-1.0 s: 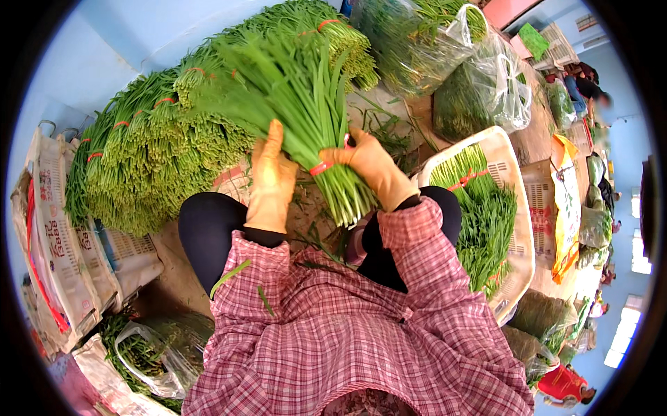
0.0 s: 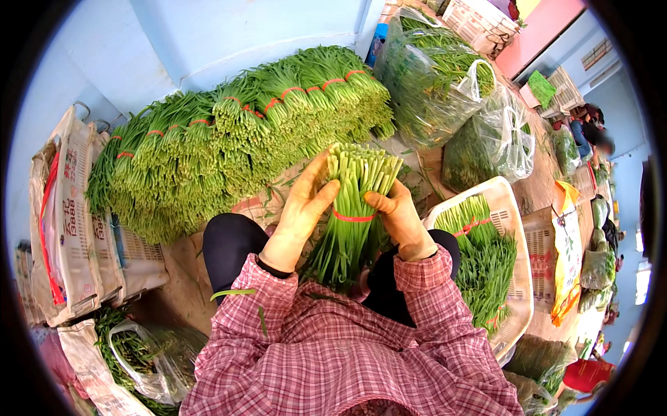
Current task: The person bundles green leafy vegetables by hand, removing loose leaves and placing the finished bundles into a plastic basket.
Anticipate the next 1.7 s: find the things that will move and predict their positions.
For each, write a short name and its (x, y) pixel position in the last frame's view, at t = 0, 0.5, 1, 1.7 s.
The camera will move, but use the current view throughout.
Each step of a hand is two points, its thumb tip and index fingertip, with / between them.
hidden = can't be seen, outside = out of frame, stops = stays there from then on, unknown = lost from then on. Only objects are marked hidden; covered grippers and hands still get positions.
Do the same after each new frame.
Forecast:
bundle of green chives with red band: (352, 216) (350, 223) (348, 230) (347, 230)
left hand: (342, 188)/(335, 151) (325, 179)/(319, 160) (308, 160)/(319, 165) (343, 181)/(342, 172)
right hand: (366, 195)/(363, 170) (363, 201)/(358, 177) (358, 209)/(354, 185) (348, 206)/(352, 186)

